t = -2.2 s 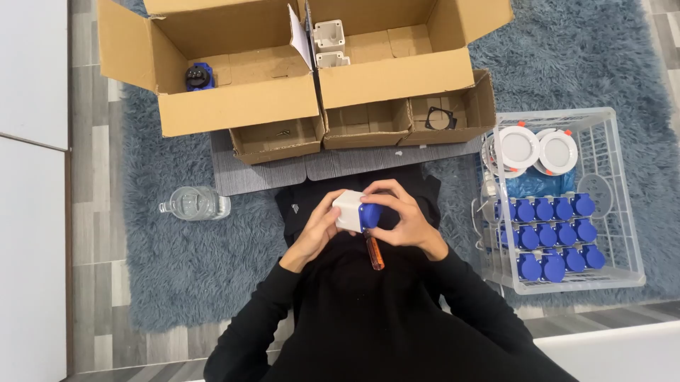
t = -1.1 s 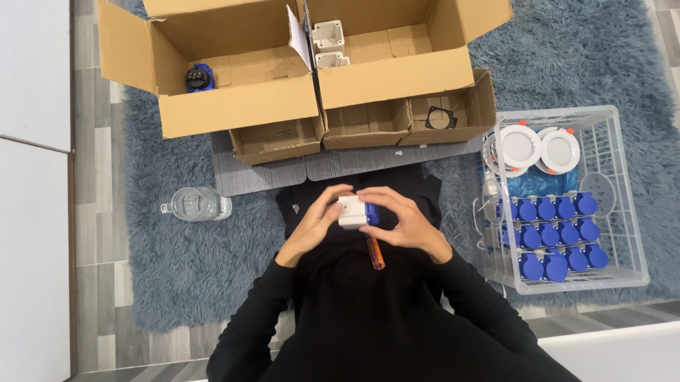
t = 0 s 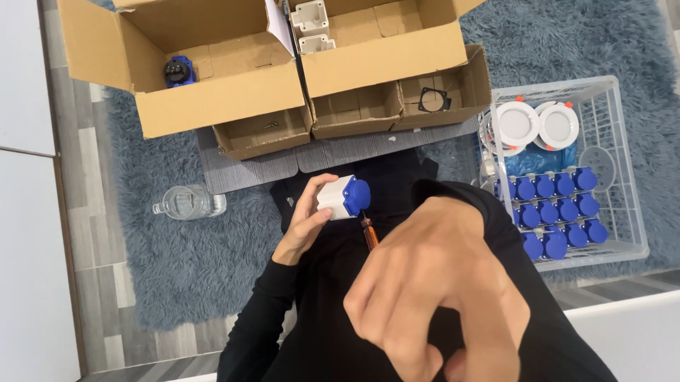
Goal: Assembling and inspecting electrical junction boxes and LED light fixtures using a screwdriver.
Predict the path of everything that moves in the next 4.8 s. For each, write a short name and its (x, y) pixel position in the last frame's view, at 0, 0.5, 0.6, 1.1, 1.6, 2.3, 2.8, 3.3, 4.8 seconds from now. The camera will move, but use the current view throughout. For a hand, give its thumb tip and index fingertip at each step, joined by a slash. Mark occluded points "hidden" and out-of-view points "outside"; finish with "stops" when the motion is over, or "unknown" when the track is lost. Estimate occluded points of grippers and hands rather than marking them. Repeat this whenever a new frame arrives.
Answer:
white junction box with blue socket lid: (343, 197) (343, 197) (342, 196) (343, 199) (351, 200) (354, 197) (355, 196) (351, 195) (368, 193)
left hand: (330, 217)/(335, 179) (339, 227)/(333, 174) (340, 228)/(331, 177) (346, 231)/(335, 178) (350, 217)/(341, 183) (360, 221)/(343, 174) (355, 221)/(346, 178) (345, 207)/(339, 173) (347, 207)/(343, 171)
right hand: (447, 359)/(450, 358) (443, 359)/(471, 368) (447, 361)/(481, 375) (421, 342)/(435, 327) (352, 219)/(346, 175) (359, 210)/(356, 171) (359, 221)/(353, 170) (360, 214)/(355, 175) (369, 215)/(367, 184)

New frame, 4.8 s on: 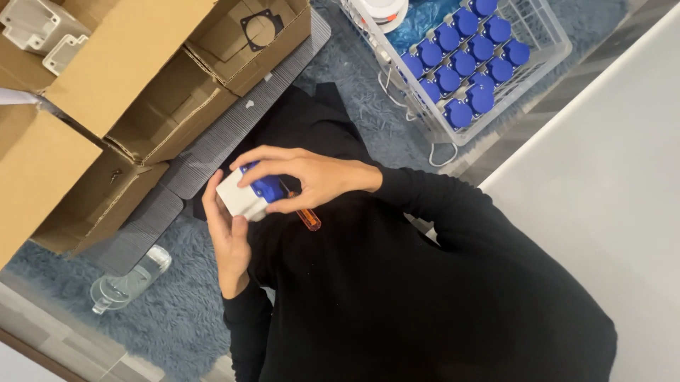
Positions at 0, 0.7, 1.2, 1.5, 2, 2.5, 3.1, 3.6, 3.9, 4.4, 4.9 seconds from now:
white junction box with blue socket lid: (250, 191) (329, 91) (492, 69) (488, 77) (485, 79) stops
blue socket with black back: outside outside outside outside outside outside outside (22, 199) (165, 207) (200, 177) (199, 164)
black square gasket: (261, 29) (261, 29) (261, 29) (261, 29) (261, 29) (261, 29) (261, 29) (251, 25) (245, 23) (233, 20) (219, 53)
left hand: (240, 218)/(218, 174) (282, 210)/(272, 199) (75, 229)/(48, 227) outside outside outside outside (93, 188)/outside (209, 212)/(166, 160) (226, 185)/(195, 157) (222, 173)/(187, 152)
right hand: (266, 211)/(240, 185) (347, 115)/(326, 59) (495, 76)/(494, 49) (509, 69)/(509, 46) (443, 12)/outside outside (215, 43)/(208, 40) (217, 39)/(263, 44) (220, 29)/(253, 19) (246, 13)/(243, 6) (243, 39)/(223, 36)

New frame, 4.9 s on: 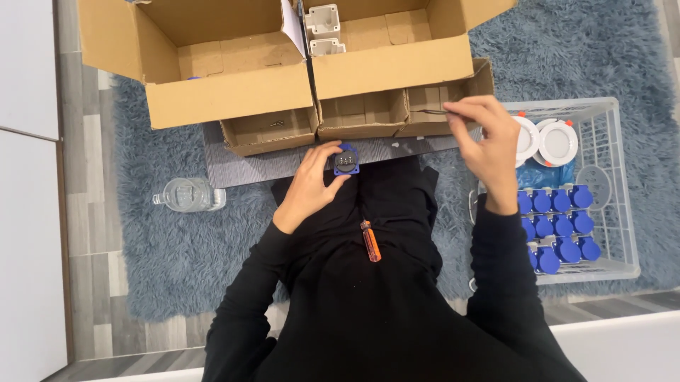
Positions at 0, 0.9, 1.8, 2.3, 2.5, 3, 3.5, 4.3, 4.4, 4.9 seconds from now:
blue socket with black back: (345, 160) (350, 154) (349, 156) (349, 157) (349, 157) (350, 158) (348, 157) (348, 167) (348, 166) (340, 173)
black square gasket: (436, 111) (359, 173) (350, 161) (349, 161) (349, 160) (350, 161) (348, 159) (348, 170) (348, 169) (340, 173)
left hand: (346, 176)/(342, 148) (349, 173)/(353, 171) (338, 162)/(341, 163) (340, 163)/(343, 164) (339, 165)/(340, 166) (340, 167)/(341, 170) (353, 172)/(338, 147) (349, 182)/(334, 155) (350, 181)/(335, 154) (342, 186)/(336, 156)
right hand: (449, 114)/(444, 105) (371, 172)/(370, 168) (361, 161)/(358, 159) (361, 160)/(357, 159) (361, 162)/(359, 161) (363, 165)/(359, 164) (362, 167)/(359, 165) (361, 181)/(359, 179) (361, 181)/(359, 178) (364, 77)/(360, 60)

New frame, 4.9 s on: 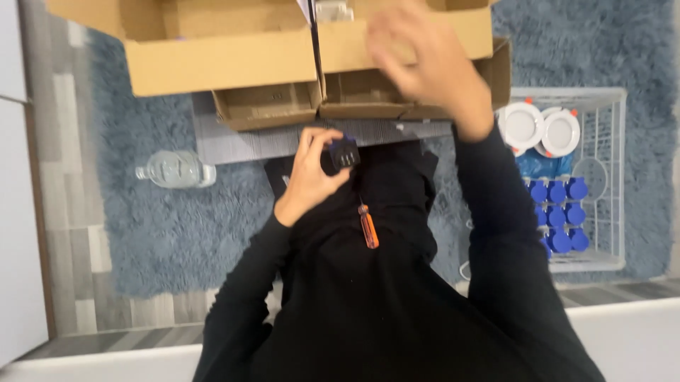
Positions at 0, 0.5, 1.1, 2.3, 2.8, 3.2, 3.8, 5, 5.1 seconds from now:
blue socket with black back: (343, 155) (339, 166) (327, 151) (372, 174) (369, 173) (342, 167) (346, 156) (340, 149) (334, 151)
black square gasket: (343, 155) (339, 167) (327, 152) hidden hidden hidden hidden hidden hidden
white plastic box housing: hidden outside outside (374, 164) (369, 160) (351, 156) (351, 141) (349, 136) (345, 139)
left hand: (344, 168)/(340, 136) (347, 183)/(336, 147) (315, 153)/(320, 125) (384, 197)/(381, 166) (372, 181)/(365, 138) (353, 167)/(346, 138) (369, 170)/(351, 130) (365, 158)/(347, 124) (356, 152)/(344, 126)
right hand: (378, 51)/(375, 31) outside (480, 20)/outside (368, 193)/(373, 154) (365, 188)/(370, 152) (352, 196)/(350, 149) (345, 88)/(350, 106) (347, 91)/(349, 85) (364, 103)/(364, 87)

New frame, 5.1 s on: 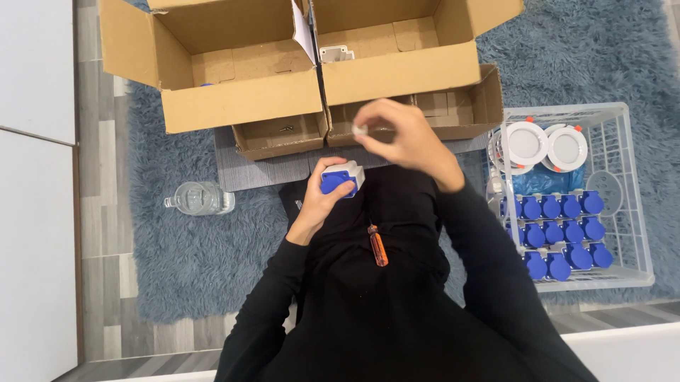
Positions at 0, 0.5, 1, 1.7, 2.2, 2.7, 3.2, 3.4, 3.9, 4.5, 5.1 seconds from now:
blue socket with black back: (337, 184) (334, 184) (340, 186) (349, 193) (346, 197) (344, 197) (371, 224) (377, 235) (381, 235) (357, 213) (345, 178)
white plastic box housing: (347, 173) (346, 173) (347, 173) (349, 176) (347, 180) (345, 182) (374, 209) (379, 216) (381, 215) (356, 194) (348, 176)
small white plug: (359, 131) (364, 176) (363, 173) (367, 176) (364, 182) (362, 186) (391, 214) (389, 211) (382, 203) (375, 193) (367, 177)
left hand: (357, 184)/(345, 162) (349, 178)/(345, 162) (359, 182)/(350, 163) (372, 196)/(353, 170) (367, 200)/(348, 172) (362, 196)/(348, 175) (392, 236)/(380, 203) (399, 243)/(382, 209) (404, 244)/(384, 203) (380, 214)/(356, 183) (365, 198)/(348, 161)
right hand: (359, 140)/(357, 126) (365, 184)/(361, 173) (368, 182)/(365, 176) (368, 181)/(367, 171) (366, 187)/(363, 175) (364, 190)/(364, 184) (412, 178)/(377, 182) (429, 179)/(379, 201) (425, 162)/(399, 188) (376, 197)/(372, 185) (388, 243)/(363, 237)

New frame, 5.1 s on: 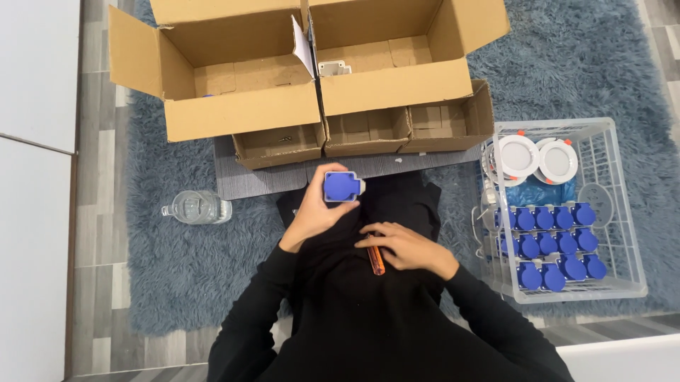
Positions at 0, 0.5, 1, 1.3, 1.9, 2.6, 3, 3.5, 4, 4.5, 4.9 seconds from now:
blue socket with black back: (341, 187) (347, 175) (347, 169) stops
orange-handled screwdriver: (375, 257) (368, 248) (428, 151) (314, 115) (297, 108) (293, 116) (357, 104) (403, 136) (410, 137) (411, 135) (414, 115)
small metal screw: hidden hidden hidden hidden hidden hidden (278, 138) (298, 171) (303, 175) (322, 184) (337, 187)
left hand: (361, 206)/(344, 170) (361, 191)/(343, 160) (359, 185)/(338, 153) (358, 184)/(340, 153) (358, 185)/(341, 156) (359, 183)/(341, 155) (315, 177)/(304, 164) (302, 177)/(300, 161) (300, 179)/(300, 170) (320, 189)/(322, 184) (346, 196)/(342, 180)
right hand: (384, 252)/(359, 245) (377, 247)/(367, 245) (455, 157)/(496, 136) (345, 127)/(358, 99) (315, 124)/(305, 86) (310, 128)/(316, 109) (393, 111)/(411, 91) (429, 139)/(445, 120) (434, 142)/(450, 122) (434, 150)/(455, 117) (439, 131)/(475, 89)

